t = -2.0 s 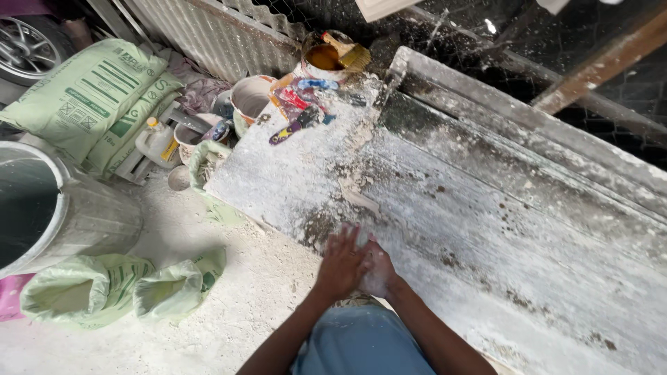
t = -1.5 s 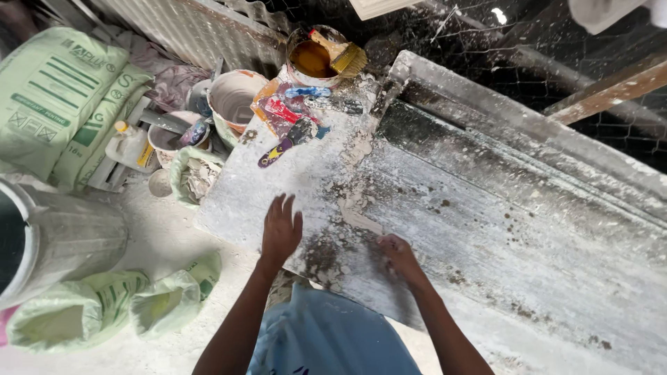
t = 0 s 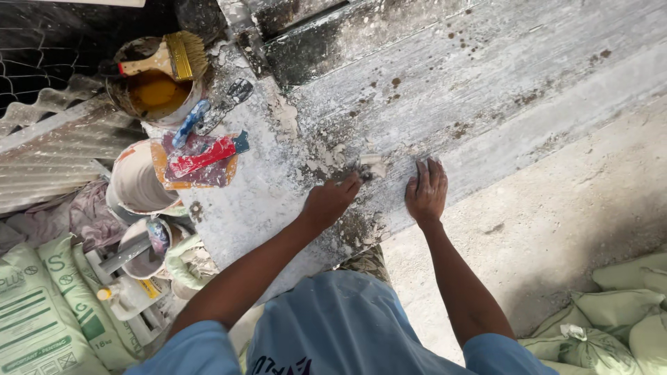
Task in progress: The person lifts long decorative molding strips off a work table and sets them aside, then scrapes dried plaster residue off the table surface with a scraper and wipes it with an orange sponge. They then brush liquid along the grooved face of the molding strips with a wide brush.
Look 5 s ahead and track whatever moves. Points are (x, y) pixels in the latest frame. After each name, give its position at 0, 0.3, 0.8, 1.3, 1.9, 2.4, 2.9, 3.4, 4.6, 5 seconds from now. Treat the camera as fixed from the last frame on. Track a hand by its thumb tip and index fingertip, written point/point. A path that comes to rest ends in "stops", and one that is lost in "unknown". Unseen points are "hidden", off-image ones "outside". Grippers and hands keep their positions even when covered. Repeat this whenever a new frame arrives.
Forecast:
purple-handled metal scraper: (360, 176) (262, 208) (324, 183) (315, 171) (270, 150) (290, 137) (307, 144) (262, 184) (304, 234) (366, 211)
left hand: (337, 197)/(351, 184) (238, 233)/(264, 214) (294, 208)/(313, 194) (299, 187)/(308, 176) (254, 174)/(267, 160) (275, 155)/(284, 144) (285, 153)/(300, 148) (255, 209)/(266, 193) (279, 258)/(299, 244) (348, 224)/(361, 213)
right hand: (414, 176)/(420, 159) (415, 177)/(421, 160) (418, 180)/(422, 162) (420, 178)/(425, 160) (390, 167)/(397, 149) (391, 168)/(398, 150) (390, 168)/(396, 151) (389, 165)/(396, 149) (422, 228)/(435, 218) (398, 228)/(380, 235)

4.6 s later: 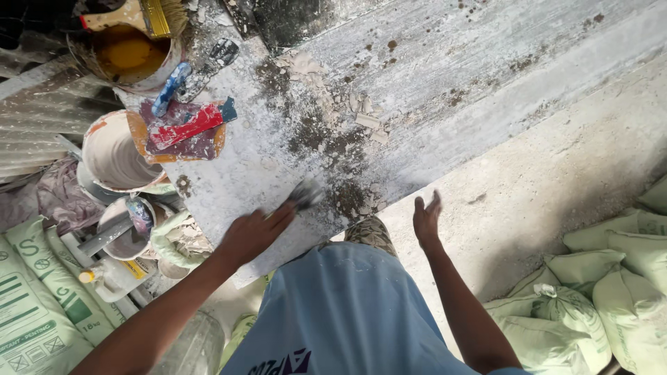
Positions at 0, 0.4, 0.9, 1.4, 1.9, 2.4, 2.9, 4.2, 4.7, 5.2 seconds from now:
purple-handled metal scraper: (298, 200) (361, 175) (316, 234) (336, 224) (262, 211) (247, 203) (231, 201) (286, 150) (222, 124) (183, 125)
flat orange plastic spreader: (171, 135) (171, 135) (171, 135) (171, 135) (171, 135) (171, 135) (171, 135) (171, 135) (165, 133) (176, 190)
left hand: (271, 226)/(292, 212) (341, 191)/(354, 179) (287, 258)/(309, 244) (311, 248)/(333, 231) (244, 247)/(260, 219) (243, 231)/(249, 211) (231, 224)/(235, 206) (264, 172)/(249, 153) (138, 139)/(145, 140) (148, 186)/(150, 198)
right hand: (414, 193)/(426, 184) (390, 194)/(372, 202) (399, 199)/(378, 206) (417, 193)/(407, 190) (390, 158)/(386, 159) (332, 169)/(325, 161) (318, 172)/(309, 161) (289, 154)/(286, 162) (243, 134)/(249, 124) (218, 138)/(203, 113)

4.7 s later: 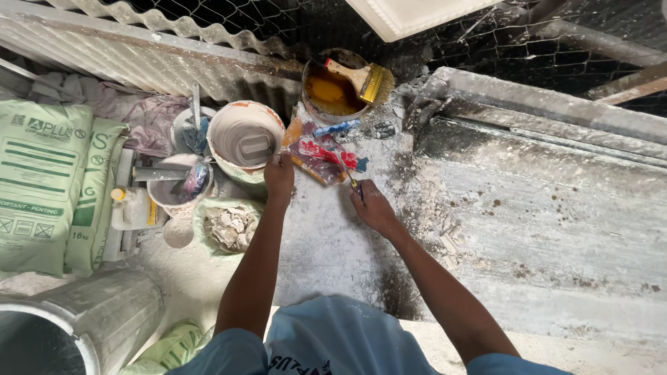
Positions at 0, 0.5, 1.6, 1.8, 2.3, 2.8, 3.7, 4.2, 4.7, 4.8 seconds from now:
purple-handled metal scraper: (349, 177) (326, 160) (315, 165) stops
flat orange plastic spreader: (308, 156) (287, 200) (443, 185) (439, 183) (489, 192) (498, 241) (517, 306) (485, 318) (638, 322) (583, 303)
left hand: (287, 147)/(286, 149) (267, 182)/(259, 190) (439, 200)/(434, 185) (431, 198)/(426, 177) (473, 204)/(463, 201) (485, 257)/(478, 250) (504, 324)/(497, 305) (479, 300)/(478, 300) (606, 320)/(612, 307) (562, 305)/(562, 287)
right hand: (352, 192)/(359, 187) (334, 182)/(338, 159) (463, 252)/(467, 242) (493, 262)/(499, 251) (521, 267)/(531, 250) (532, 266)/(537, 247) (519, 325)/(495, 313) (554, 356)/(536, 341) (622, 336)/(616, 326) (620, 328)/(614, 318)

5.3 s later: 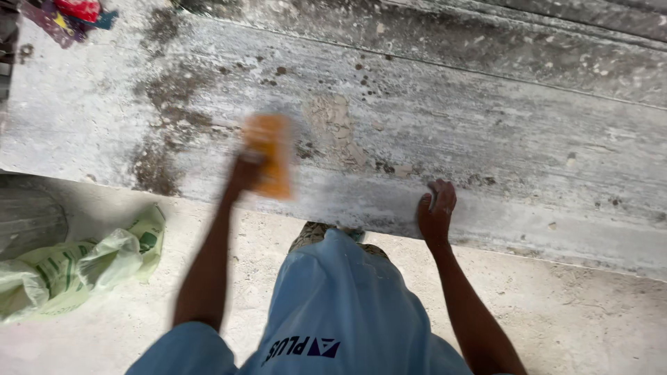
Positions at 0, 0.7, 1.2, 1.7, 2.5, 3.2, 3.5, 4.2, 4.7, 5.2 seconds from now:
flat orange plastic spreader: (269, 156) (350, 132) (233, 48) (376, 65) (378, 112) (413, 149) (349, 172) (366, 184) (387, 175) (615, 243)
left hand: (273, 155)/(266, 142) (345, 129)/(339, 115) (271, 66)/(249, 59) (374, 85)/(370, 82) (382, 116)/(381, 106) (414, 156)/(406, 126) (357, 173)/(354, 157) (375, 183)/(371, 172) (400, 191)/(394, 191) (615, 238)/(601, 225)
right hand: (427, 191)/(430, 180) (426, 187)/(438, 171) (448, 188)/(466, 172) (483, 193)/(506, 181) (533, 194)/(547, 175) (564, 225)/(576, 210) (556, 256)/(577, 253) (551, 249)/(528, 247) (554, 270)/(525, 260) (603, 262)/(572, 256)

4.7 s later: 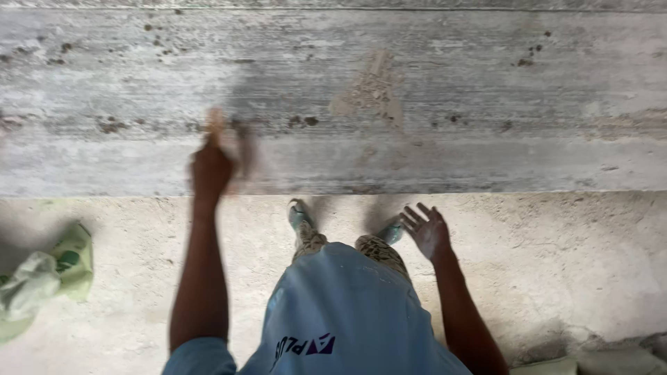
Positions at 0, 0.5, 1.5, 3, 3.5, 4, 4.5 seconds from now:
flat orange plastic spreader: (216, 133) (472, 160) (374, 90) (500, 48) (533, 107) (337, 139) (573, 153)
left hand: (236, 148)/(233, 150) (467, 153)/(458, 144) (375, 81)/(367, 59) (503, 47)/(504, 32) (534, 107)/(534, 106) (343, 149)/(335, 133) (566, 165)/(563, 148)
right hand: (434, 203)/(415, 200) (477, 184)/(458, 187) (492, 131)/(507, 111) (588, 118)/(589, 102) (594, 116)/(595, 96) (619, 157)/(630, 138) (611, 178)/(624, 163)

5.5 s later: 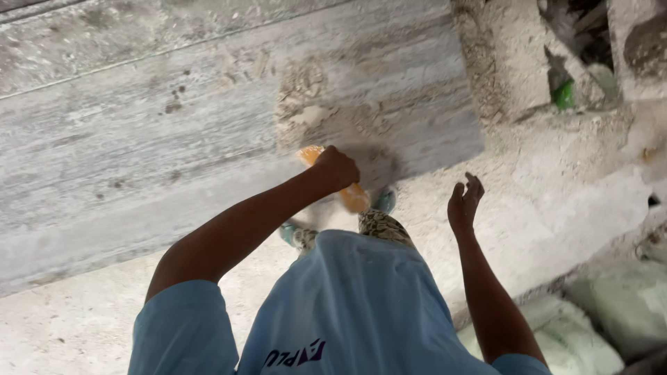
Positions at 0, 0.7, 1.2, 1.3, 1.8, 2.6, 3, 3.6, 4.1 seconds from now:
flat orange plastic spreader: (336, 179) (415, 144) (480, 73) (446, 103) (420, 131) (409, 131) (304, 134) (346, 108) (235, 105)
left hand: (352, 176)/(354, 180) (416, 139)/(422, 135) (469, 85)/(481, 76) (439, 118)/(452, 107) (413, 140)/(417, 135) (405, 142)/(408, 135) (305, 139)/(292, 129) (334, 103)/(318, 88) (235, 92)/(221, 77)
right hand: (459, 178)/(468, 166) (483, 110)/(469, 100) (464, 115)/(452, 118) (465, 115)/(451, 119) (484, 121)/(465, 116) (474, 119)/(457, 122) (466, 115)/(464, 111) (452, 97)/(468, 78) (451, 97)/(473, 81)

